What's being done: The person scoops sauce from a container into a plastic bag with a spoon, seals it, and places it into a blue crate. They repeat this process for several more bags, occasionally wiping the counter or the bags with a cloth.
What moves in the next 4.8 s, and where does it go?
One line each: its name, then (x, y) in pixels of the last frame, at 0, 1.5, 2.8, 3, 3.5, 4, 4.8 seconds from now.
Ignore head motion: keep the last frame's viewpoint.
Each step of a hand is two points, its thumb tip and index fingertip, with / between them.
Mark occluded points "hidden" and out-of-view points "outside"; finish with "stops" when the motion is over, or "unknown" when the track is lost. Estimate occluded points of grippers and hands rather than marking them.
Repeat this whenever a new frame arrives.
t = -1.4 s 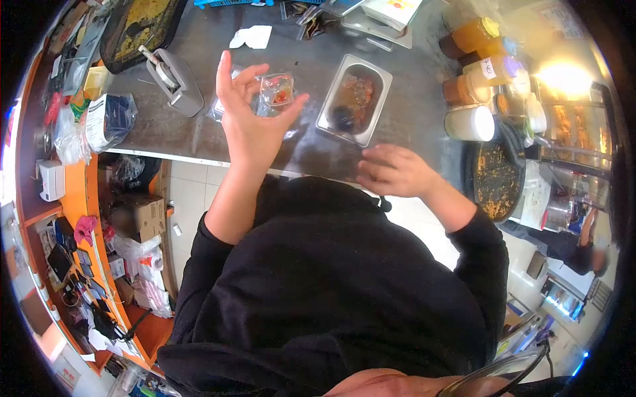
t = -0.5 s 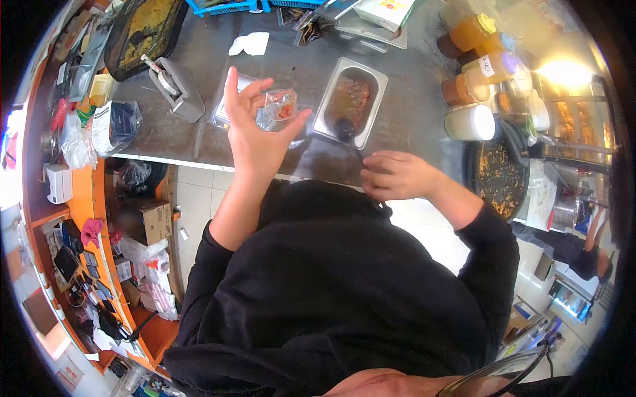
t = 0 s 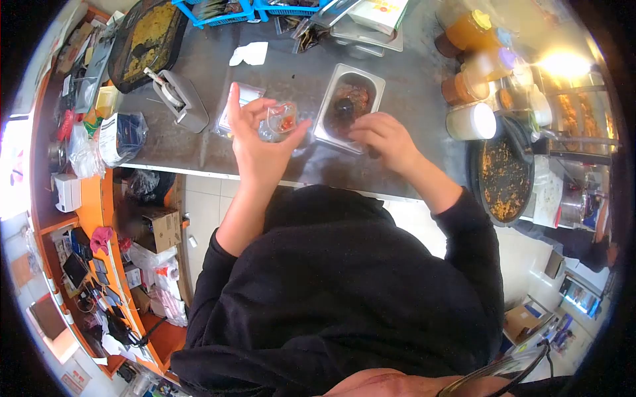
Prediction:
black long-handled spoon: (358, 127) (396, 101) (337, 133) stops
small clear zip bag: (282, 119) (319, 113) (203, 128) (195, 135) (225, 151) (228, 136) hidden
left hand: (306, 124)/(235, 86) (338, 123)/(280, 68) (172, 124)/(179, 116) (165, 129)/(170, 124) (210, 142)/(216, 139) (218, 132)/(221, 128) (211, 128)/(215, 121)
right hand: (366, 145)/(354, 137) (427, 107)/(429, 100) (197, 119)/(200, 108) (188, 124)/(190, 117) (222, 143)/(225, 138) (261, 125)/(263, 120) (253, 125)/(252, 126)

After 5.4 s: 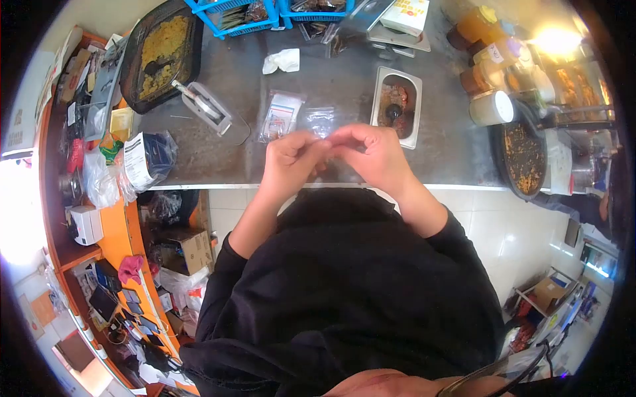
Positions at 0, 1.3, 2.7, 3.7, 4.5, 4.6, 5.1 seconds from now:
black long-handled spoon: (392, 123) hidden (416, 120) (428, 108) (449, 121) (451, 126) (454, 99)
small clear zip bag: (323, 159) (355, 123) (364, 121) (369, 113) (406, 105) stops
left hand: (323, 143)/(322, 150) (363, 132)/(340, 102) (375, 134)/(347, 105) (377, 124)/(352, 93) (417, 119)/(391, 87) (415, 118)/(387, 86) (411, 115)/(379, 88)
right hand: (333, 150)/(332, 140) (405, 137)/(398, 131) (427, 114)/(421, 109) (447, 104)/(444, 98) (465, 130)/(466, 132) (465, 136)/(465, 138) (484, 104)/(484, 95)

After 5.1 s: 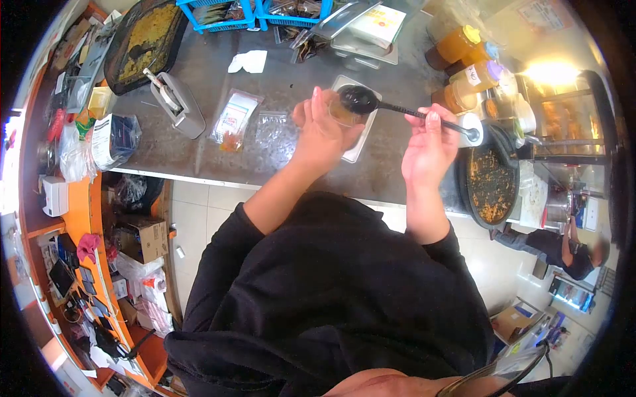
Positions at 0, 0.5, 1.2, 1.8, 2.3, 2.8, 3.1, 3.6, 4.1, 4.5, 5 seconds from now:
black long-handled spoon: (405, 111) (369, 121) (323, 135) (323, 135) (323, 135) (323, 135) (323, 135) (323, 135) (323, 135) (323, 135) (364, 118)
small clear zip bag: (344, 111) (321, 115) (216, 129) (218, 151) (232, 145) stops
small clear zip bag: hidden hidden hidden (253, 123) (253, 123) (251, 136) (205, 150) (195, 171) (223, 163) (240, 175) (279, 112)
left hand: (355, 125)/(311, 91) (339, 134)/(281, 85) (187, 114)/(191, 111) (198, 139)/(201, 138) (221, 133)/(218, 119) (210, 138)/(210, 127) (210, 150)/(215, 155) (213, 158)/(213, 166) (227, 151)/(219, 157) (242, 167)/(281, 160) (286, 132)/(273, 96)
right hand: (435, 117)/(437, 107) (331, 139)/(335, 127) (213, 117)/(216, 108) (209, 141)/(212, 139) (270, 134)/(272, 126) (263, 124)/(268, 124) (230, 128)/(232, 130) (212, 165)/(216, 157) (249, 174)/(248, 169) (266, 181)/(261, 171) (359, 125)/(353, 112)

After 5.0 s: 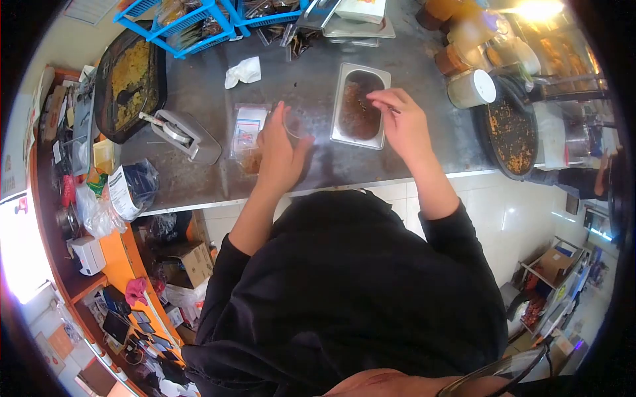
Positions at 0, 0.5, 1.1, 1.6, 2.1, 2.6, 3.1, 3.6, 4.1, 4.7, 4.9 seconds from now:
black long-handled spoon: (380, 103) (375, 123) (386, 120) (385, 121) (426, 94) (397, 128) (417, 95) (376, 120) (427, 101) (417, 91) (403, 97)
small clear zip bag: (297, 124) (328, 128) (332, 130) (333, 126) (365, 104) (354, 107) (334, 112) (312, 115) (352, 107) (345, 112) (334, 115)
left hand: (308, 137)/(283, 106) (333, 144)/(315, 111) (337, 148)/(320, 116) (343, 141)/(312, 109) (373, 121)/(341, 85) (369, 117)/(334, 89) (348, 120)/(307, 94) (324, 119)/(277, 102) (356, 117)/(321, 83) (357, 119)/(315, 87) (353, 122)/(302, 89)
right hand: (378, 113)/(370, 103) (374, 125)/(372, 120) (394, 114)/(390, 110) (409, 115)/(405, 112) (441, 86)/(439, 79) (404, 144)/(401, 146) (433, 86)/(428, 81) (385, 113)/(381, 108) (457, 103)/(455, 100) (445, 94)/(442, 87) (397, 125)/(393, 117)

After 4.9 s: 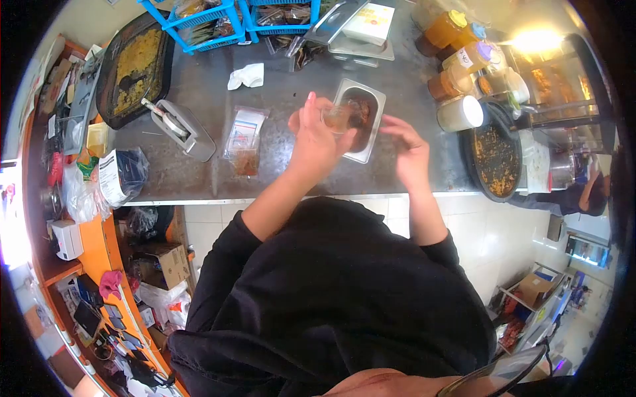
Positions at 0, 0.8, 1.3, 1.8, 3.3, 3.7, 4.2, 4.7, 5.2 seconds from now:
black long-handled spoon: (396, 116) (338, 139) stops
small clear zip bag: (336, 119) (259, 158) (237, 189) (249, 158) hidden hidden hidden hidden hidden
crumpled white tissue: (245, 76) (245, 76) (245, 76) (245, 76) hidden (186, 176) (222, 123) (233, 103) (233, 103)
labelled pack of zip bags: (245, 132) (245, 132) (245, 132) (245, 132) (245, 132) (245, 132) (245, 132) (229, 132) (226, 152)
left hand: (349, 132)/(308, 94) (244, 149)/(247, 147) (225, 185)/(229, 184) (238, 154)/(238, 153) (189, 170)/(191, 169) (188, 175)/(202, 173) (210, 169)/(220, 162) (243, 152)/(217, 118) (237, 164)/(214, 134)
right hand: (389, 139)/(386, 130) (268, 147)/(269, 144) (240, 182)/(245, 172) (252, 157)/(263, 144) (241, 80)/(244, 78) (191, 174)/(176, 172) (231, 110)/(232, 109) (236, 150)/(237, 144) (228, 169)/(226, 159)

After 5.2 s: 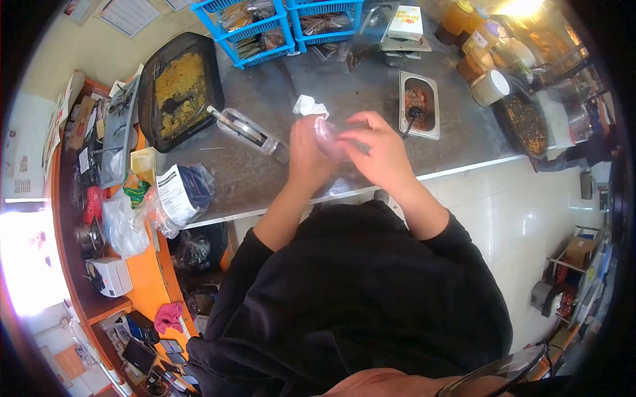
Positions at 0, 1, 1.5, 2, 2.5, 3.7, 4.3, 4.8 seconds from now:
black long-handled spoon: (409, 124) (409, 124) (409, 124) (409, 124) (409, 124) (409, 124) (422, 119) (432, 115)
small clear zip bag: hidden hidden hidden hidden (340, 161) (380, 147) (384, 127) (388, 123)
labelled pack of zip bags: (328, 138) (347, 130) (336, 127) (327, 114) (324, 120) stops
left hand: (343, 147)/(323, 117) (346, 143)/(339, 111) (339, 143)/(330, 106) (334, 124)/(303, 96) (329, 157)/(328, 156) (374, 142)/(370, 131) (395, 135)/(376, 114) (398, 133)/(378, 105)
right hand: (347, 145)/(343, 136) (349, 140)/(354, 130) (360, 125)/(362, 117) (356, 150)/(358, 144) (347, 146)/(348, 146) (395, 166)/(396, 162) (428, 118)/(424, 111) (437, 116)/(434, 112)

